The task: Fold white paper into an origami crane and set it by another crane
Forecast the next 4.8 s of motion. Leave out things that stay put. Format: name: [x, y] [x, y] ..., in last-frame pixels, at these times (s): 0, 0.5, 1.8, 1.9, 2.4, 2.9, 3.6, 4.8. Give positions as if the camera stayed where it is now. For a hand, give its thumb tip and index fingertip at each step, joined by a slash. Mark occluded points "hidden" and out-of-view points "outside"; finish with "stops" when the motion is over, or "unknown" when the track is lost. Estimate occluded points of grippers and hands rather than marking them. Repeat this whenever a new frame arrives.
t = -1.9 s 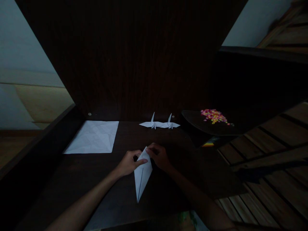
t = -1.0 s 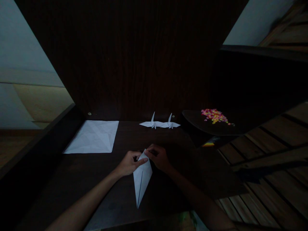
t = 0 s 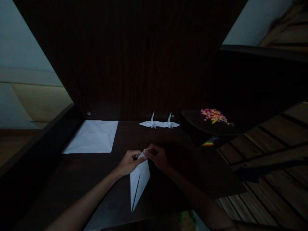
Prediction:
partly folded white paper crane: [140, 175] [137, 177] [136, 183] [136, 183] [136, 182] [136, 182] [137, 179] [135, 182]
left hand: [147, 157]/[142, 163] [147, 160]/[139, 165] [148, 165]/[140, 168] [148, 165]/[140, 168] [147, 165]/[141, 168] [147, 165]/[142, 168] [147, 162]/[138, 165] [147, 165]/[139, 168]
right hand: [144, 152]/[146, 154] [145, 154]/[147, 156] [147, 159]/[147, 159] [146, 159]/[147, 160] [146, 159]/[148, 159] [145, 159]/[149, 160] [146, 155]/[146, 157] [147, 158]/[146, 159]

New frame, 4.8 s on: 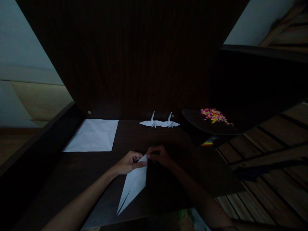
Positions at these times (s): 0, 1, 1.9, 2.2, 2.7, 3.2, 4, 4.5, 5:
partly folded white paper crane: [135, 180] [137, 173] [139, 170] [140, 168] [142, 175] [143, 176] [143, 175] [144, 175] [144, 177]
left hand: [147, 164]/[139, 166] [147, 156]/[143, 161] [145, 153]/[144, 154] [144, 152]/[143, 151] [144, 152]/[143, 152] [144, 153]/[143, 152] [143, 151]/[143, 151] [141, 150]/[143, 151] [143, 153]/[143, 152]
right hand: [147, 157]/[147, 158] [146, 150]/[148, 153] [148, 150]/[148, 152] [146, 152]/[147, 156] [144, 155]/[146, 159] stops

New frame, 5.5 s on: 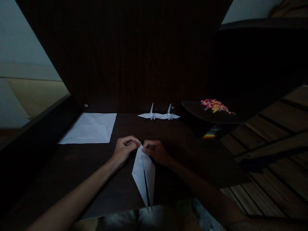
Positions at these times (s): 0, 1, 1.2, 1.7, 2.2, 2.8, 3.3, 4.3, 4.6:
partly folded white paper crane: [144, 171] [152, 170] [153, 170] [153, 171] [152, 154] [154, 156] [155, 157] [154, 160] [154, 160]
left hand: [140, 145]/[139, 145] [140, 145]/[141, 149] [140, 146]/[141, 149] [141, 145]/[141, 148] [137, 137]/[139, 139] [141, 139]/[141, 140] stops
right hand: [141, 150]/[145, 154] [144, 151]/[148, 154] [144, 152]/[148, 154] [144, 151]/[148, 153] [143, 140]/[143, 142] [144, 140]/[144, 141] [145, 142]/[145, 143] [144, 143]/[144, 144] [143, 143]/[144, 145]

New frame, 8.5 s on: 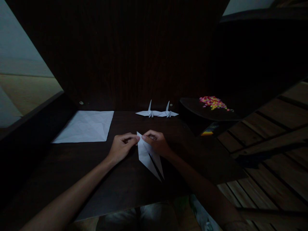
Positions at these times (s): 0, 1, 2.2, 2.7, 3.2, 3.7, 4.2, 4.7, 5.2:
partly folded white paper crane: [149, 155] [149, 157] [149, 153] [148, 152] [147, 151] [148, 151] [146, 151] [146, 149] [145, 151]
left hand: [139, 139]/[140, 142] [138, 138]/[139, 138] [141, 139]/[142, 142] [142, 142]/[142, 143] [142, 142]/[142, 143] [142, 142]/[142, 143] [142, 144]/[141, 146] stops

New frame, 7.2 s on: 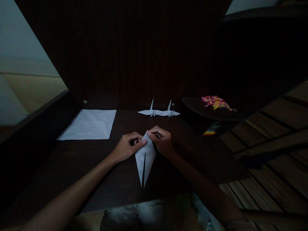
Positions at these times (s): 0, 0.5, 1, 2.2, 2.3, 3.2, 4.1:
partly folded white paper crane: [145, 154] [143, 157] [142, 160] [140, 141] [140, 141] [141, 144] [141, 144]
left hand: [146, 142]/[146, 144] [148, 142]/[146, 147] [148, 144]/[146, 149] [137, 133]/[137, 134] [137, 135]/[136, 136] [137, 142]/[135, 143] [141, 141]/[137, 143]
right hand: [148, 134]/[147, 136] [146, 136]/[146, 138] [147, 136]/[147, 138] [145, 136]/[145, 138] [145, 135]/[146, 137] [144, 142]/[148, 144] [143, 142]/[149, 142]

